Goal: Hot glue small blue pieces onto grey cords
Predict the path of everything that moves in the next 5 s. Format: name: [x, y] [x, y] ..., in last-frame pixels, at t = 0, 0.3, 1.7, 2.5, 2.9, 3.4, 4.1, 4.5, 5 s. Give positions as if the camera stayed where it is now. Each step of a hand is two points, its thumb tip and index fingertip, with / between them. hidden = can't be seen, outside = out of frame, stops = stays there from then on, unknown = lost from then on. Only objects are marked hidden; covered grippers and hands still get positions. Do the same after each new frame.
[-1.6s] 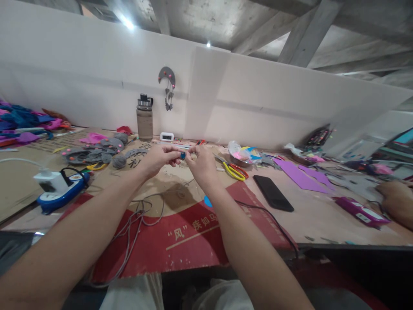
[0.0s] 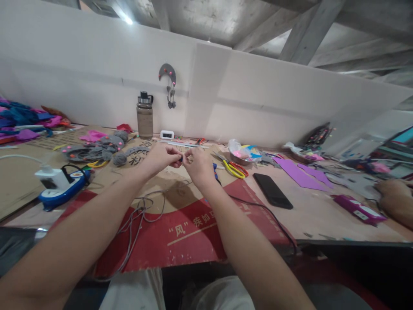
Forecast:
small blue piece on grey cord: [181, 158] [184, 158] [181, 150] [173, 143] [165, 137] [168, 138] stops
blue hot glue gun: [215, 167] [215, 167] [215, 167] [215, 167] [202, 164] [207, 155] [196, 143] stops
left hand: [183, 158]/[184, 158] [185, 160]/[188, 157] [182, 148]/[180, 148] [174, 143]/[171, 143] [165, 136]/[162, 136] [168, 138]/[166, 138] stops
right hand: [186, 155]/[185, 156] [188, 155]/[187, 157] [184, 152]/[185, 157] [180, 157]/[177, 161] [204, 156]/[202, 160] [204, 163]/[204, 164] [193, 157]/[193, 147] stops

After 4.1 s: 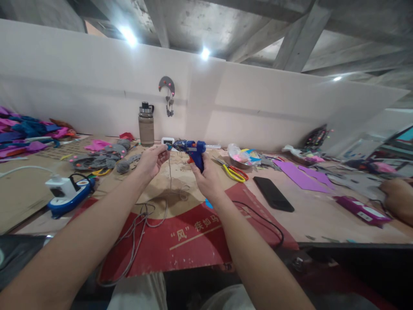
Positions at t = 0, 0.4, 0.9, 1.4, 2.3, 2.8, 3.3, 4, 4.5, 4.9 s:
small blue piece on grey cord: [170, 146] [171, 148] [170, 146] [171, 147] [178, 153] [183, 155] [184, 156] [193, 157] [191, 161] [190, 164]
blue hot glue gun: [194, 150] [193, 151] [192, 151] [192, 150] [213, 173] [213, 173] [213, 173] hidden hidden hidden
left hand: [168, 147]/[164, 147] [171, 147]/[167, 149] [169, 145]/[166, 147] [170, 145]/[167, 148] [177, 153]/[178, 152] [183, 154]/[182, 155] [185, 155]/[183, 155] [185, 157]/[192, 156] [188, 155]/[189, 161] [191, 160]/[189, 164]
right hand: [192, 163]/[193, 153] [192, 164]/[192, 152] [193, 164]/[193, 154] [193, 164]/[194, 153] [178, 156]/[186, 153] [186, 155]/[187, 159] [187, 155]/[191, 159] [195, 156]/[197, 157] [195, 160]/[195, 161] [193, 162]/[193, 164]

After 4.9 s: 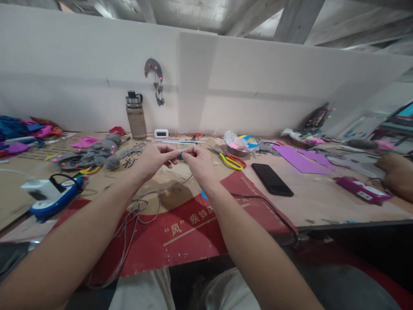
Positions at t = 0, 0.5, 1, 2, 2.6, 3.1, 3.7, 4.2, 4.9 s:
left hand: [182, 152]/[180, 156] [178, 149]/[176, 153] [175, 144]/[179, 154] [181, 156]/[181, 160] [179, 156]/[177, 157] [180, 154]/[179, 153] [182, 155]/[183, 152] [181, 155]/[182, 153] [184, 158]/[185, 157]

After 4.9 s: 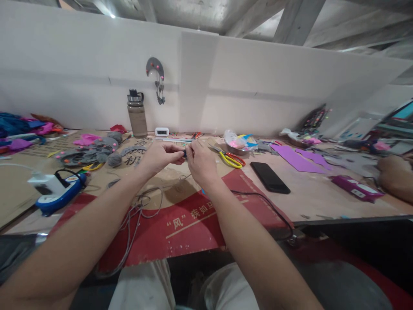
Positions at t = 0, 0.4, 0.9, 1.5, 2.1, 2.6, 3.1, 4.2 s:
small blue piece on grey cord: [185, 153] [184, 154] [179, 151] [172, 143] [155, 130] [161, 136] stops
blue hot glue gun: hidden hidden hidden hidden [200, 163] [199, 143] [187, 139] [184, 143]
left hand: [186, 155]/[187, 154] [184, 156]/[186, 155] [180, 148]/[178, 150] [172, 141]/[170, 142] [154, 130]/[152, 129] [160, 137]/[158, 139] stops
right hand: [188, 146]/[187, 152] [186, 147]/[187, 153] [185, 149]/[184, 153] [181, 152]/[181, 157] [203, 151]/[204, 154] [198, 156]/[197, 153] [187, 155]/[182, 152] [184, 157]/[181, 151]

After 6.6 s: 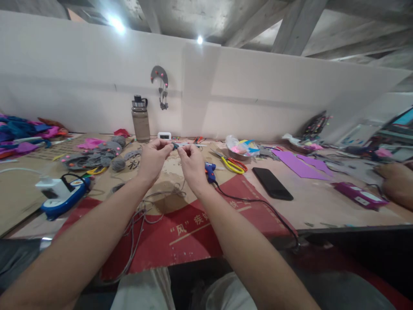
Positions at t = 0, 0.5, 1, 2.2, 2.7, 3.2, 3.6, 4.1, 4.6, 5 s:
small blue piece on grey cord: [176, 146] [178, 148] [185, 149] [185, 152] [183, 152] [182, 159] [181, 156] [183, 158] [178, 151] [171, 141]
left hand: [174, 145]/[173, 147] [177, 147]/[176, 148] [180, 144]/[183, 148] [184, 153]/[184, 153] [180, 152]/[183, 151] [182, 158]/[184, 159] [180, 156]/[180, 157] [183, 158]/[183, 161] [178, 152]/[179, 153] [170, 142]/[171, 141]
right hand: [180, 147]/[180, 151] [182, 147]/[183, 151] [189, 148]/[190, 151] [189, 152]/[191, 155] [188, 152]/[189, 155] [185, 158]/[186, 159] [186, 154]/[185, 155] [187, 155]/[187, 157] [183, 156]/[183, 149] [188, 153]/[185, 145]

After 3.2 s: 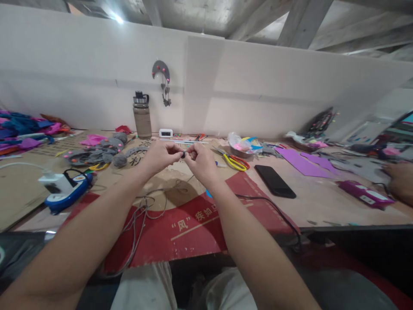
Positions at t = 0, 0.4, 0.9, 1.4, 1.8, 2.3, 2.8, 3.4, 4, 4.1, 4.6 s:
small blue piece on grey cord: [183, 155] [182, 153] [184, 154] [179, 148] [172, 137] [169, 134] [167, 138] [170, 139] stops
blue hot glue gun: [212, 165] [212, 165] [212, 165] [212, 165] [206, 164] [203, 163] [198, 141] [192, 145] stops
left hand: [183, 155]/[185, 156] [181, 153]/[181, 153] [185, 155]/[185, 157] [179, 149]/[180, 149] [171, 138]/[172, 138] [169, 135]/[169, 135] [167, 137]/[166, 138] stops
right hand: [187, 154]/[187, 156] [188, 150]/[186, 151] [188, 151]/[188, 154] [184, 152]/[184, 146] [189, 149]/[186, 141] [205, 167]/[204, 166] [193, 156]/[192, 150] [190, 159]/[189, 153] stops

